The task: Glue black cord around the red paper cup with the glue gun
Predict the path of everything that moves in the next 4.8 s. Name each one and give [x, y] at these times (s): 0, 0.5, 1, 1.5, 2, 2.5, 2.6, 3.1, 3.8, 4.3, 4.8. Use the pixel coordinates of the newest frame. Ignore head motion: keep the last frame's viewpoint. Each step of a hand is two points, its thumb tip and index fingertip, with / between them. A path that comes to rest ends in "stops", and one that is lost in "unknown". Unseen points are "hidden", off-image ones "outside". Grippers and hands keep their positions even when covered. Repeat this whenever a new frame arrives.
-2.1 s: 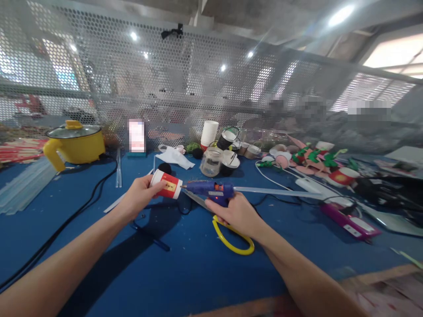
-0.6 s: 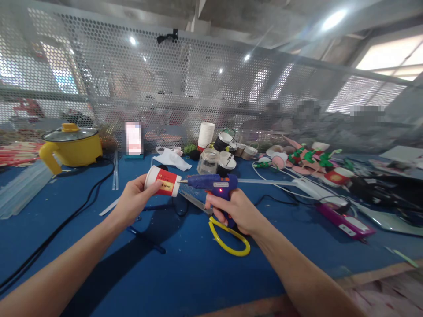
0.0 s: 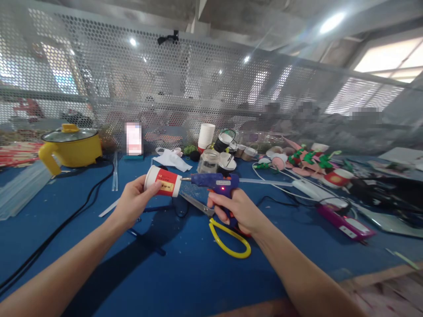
left hand: [164, 181]/[165, 180] [163, 179]/[164, 180] [162, 182]/[163, 180] [162, 183]/[164, 180] [164, 183]/[165, 181] [164, 184]/[167, 180] [164, 183]/[166, 180] [163, 182]/[166, 179] [167, 187]/[167, 183] [162, 183]/[163, 179] [166, 190]/[167, 184]

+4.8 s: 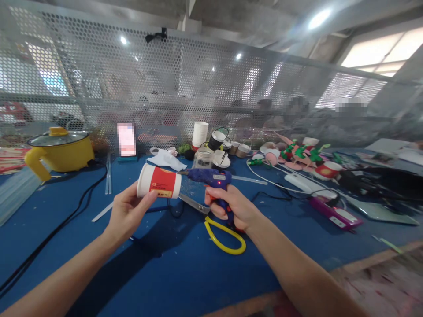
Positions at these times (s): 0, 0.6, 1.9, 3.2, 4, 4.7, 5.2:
red and white paper cup: [160, 182] [156, 182] [152, 182] [151, 180] [176, 208] [181, 220] [182, 219]
blue hot glue gun: [213, 178] [208, 186] [220, 142] [211, 153] stops
black cord: [177, 216] [177, 216] [177, 216] [177, 216] [197, 189] [193, 191] [188, 196]
left hand: [159, 192]/[160, 185] [153, 184]/[156, 178] [148, 180]/[149, 179] [146, 175]/[146, 174] [173, 200]/[178, 197] [176, 214]/[185, 205] [176, 214]/[186, 213]
right hand: [206, 189]/[209, 202] [200, 199]/[202, 214] [216, 150]/[215, 155] [202, 199]/[202, 198] [207, 178]/[202, 176] [204, 190]/[207, 194] [197, 213]/[197, 214]

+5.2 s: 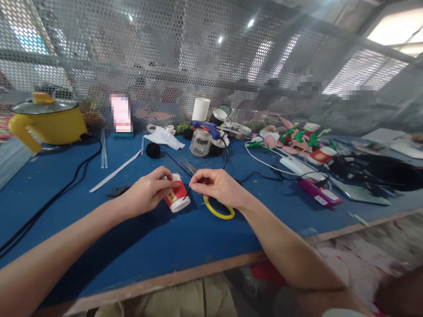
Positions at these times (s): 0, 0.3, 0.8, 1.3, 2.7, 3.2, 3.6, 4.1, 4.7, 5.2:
black cord: [182, 169] [183, 179] [182, 194] [183, 195] [186, 196] stops
left hand: [170, 188]/[180, 187] [172, 192]/[179, 188] [176, 211]/[180, 185] [175, 204]/[180, 185] stops
right hand: [190, 186]/[191, 188] [186, 191]/[187, 193] [186, 192]/[186, 195] [186, 193]/[186, 197] [194, 196]/[193, 200] [196, 197]/[194, 201] [195, 199]/[193, 203] stops

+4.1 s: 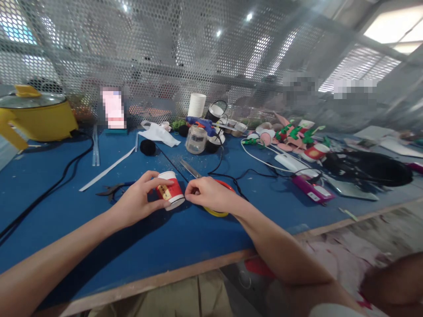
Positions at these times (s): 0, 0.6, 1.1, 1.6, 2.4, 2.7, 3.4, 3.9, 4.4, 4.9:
red and white paper cup: [170, 190] [170, 190] [170, 190] [170, 190] [170, 190] [169, 191] [163, 169] [156, 153] [153, 157] [150, 155]
blue hot glue gun: [204, 124] [204, 124] [204, 124] [204, 124] [204, 124] [204, 124] [204, 124] [204, 124] [200, 123] [204, 114]
black cord: [180, 196] [180, 196] [180, 196] [180, 197] [179, 197] [180, 190] [179, 167] [174, 146] [171, 152] [168, 150]
left hand: [169, 200]/[172, 185] [170, 200]/[173, 185] [170, 200]/[173, 184] [170, 200]/[173, 185] [170, 200]/[173, 184] [169, 199]/[172, 184] [161, 164]/[157, 164] [166, 164]/[167, 158] [161, 167]/[165, 164] [159, 162]/[162, 157]
right hand: [189, 196]/[187, 200] [188, 197]/[186, 201] [189, 198]/[186, 202] [189, 198]/[186, 204] [190, 189]/[187, 183] [184, 190]/[192, 198] [177, 177]/[184, 176] [186, 147]/[188, 151] [194, 126]/[198, 134] [199, 122]/[202, 127]

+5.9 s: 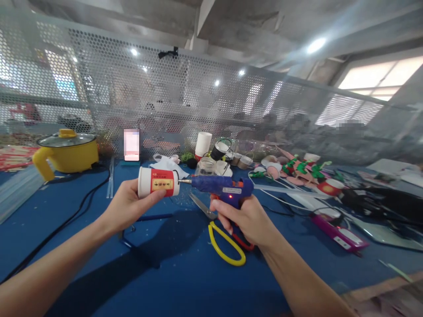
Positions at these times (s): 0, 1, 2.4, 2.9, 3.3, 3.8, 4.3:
right hand: [213, 200]/[214, 210] [212, 200]/[215, 215] [213, 204]/[220, 220] [212, 201]/[214, 215] stops

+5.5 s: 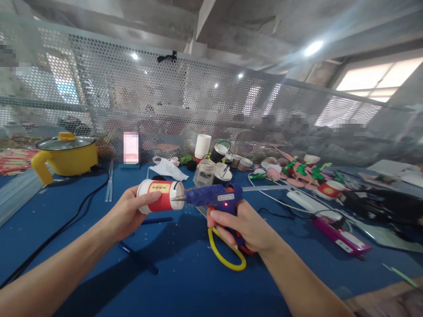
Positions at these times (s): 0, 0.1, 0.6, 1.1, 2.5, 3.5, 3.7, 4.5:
red and white paper cup: [161, 196] [160, 196] [159, 189] [159, 188] [181, 210] [176, 214] [175, 217] [158, 197]
blue hot glue gun: [217, 196] [218, 197] [224, 195] [222, 196] [219, 189] [204, 201] [202, 201] [221, 202]
black cord: [176, 188] [176, 188] [178, 185] [177, 184] [199, 203] [184, 212] [183, 215] [172, 198]
left hand: [164, 191]/[169, 186] [165, 191]/[169, 187] [169, 197]/[170, 190] [169, 197]/[169, 191] [183, 229]/[192, 224] [188, 214]/[187, 213] [189, 214]/[186, 214] [171, 191]/[167, 193]
right hand: [210, 212]/[210, 226] [210, 212]/[211, 226] [214, 209]/[216, 219] [214, 210]/[219, 223] [203, 202]/[204, 203] [194, 213]/[185, 203] [193, 215]/[183, 206] [210, 214]/[214, 222]

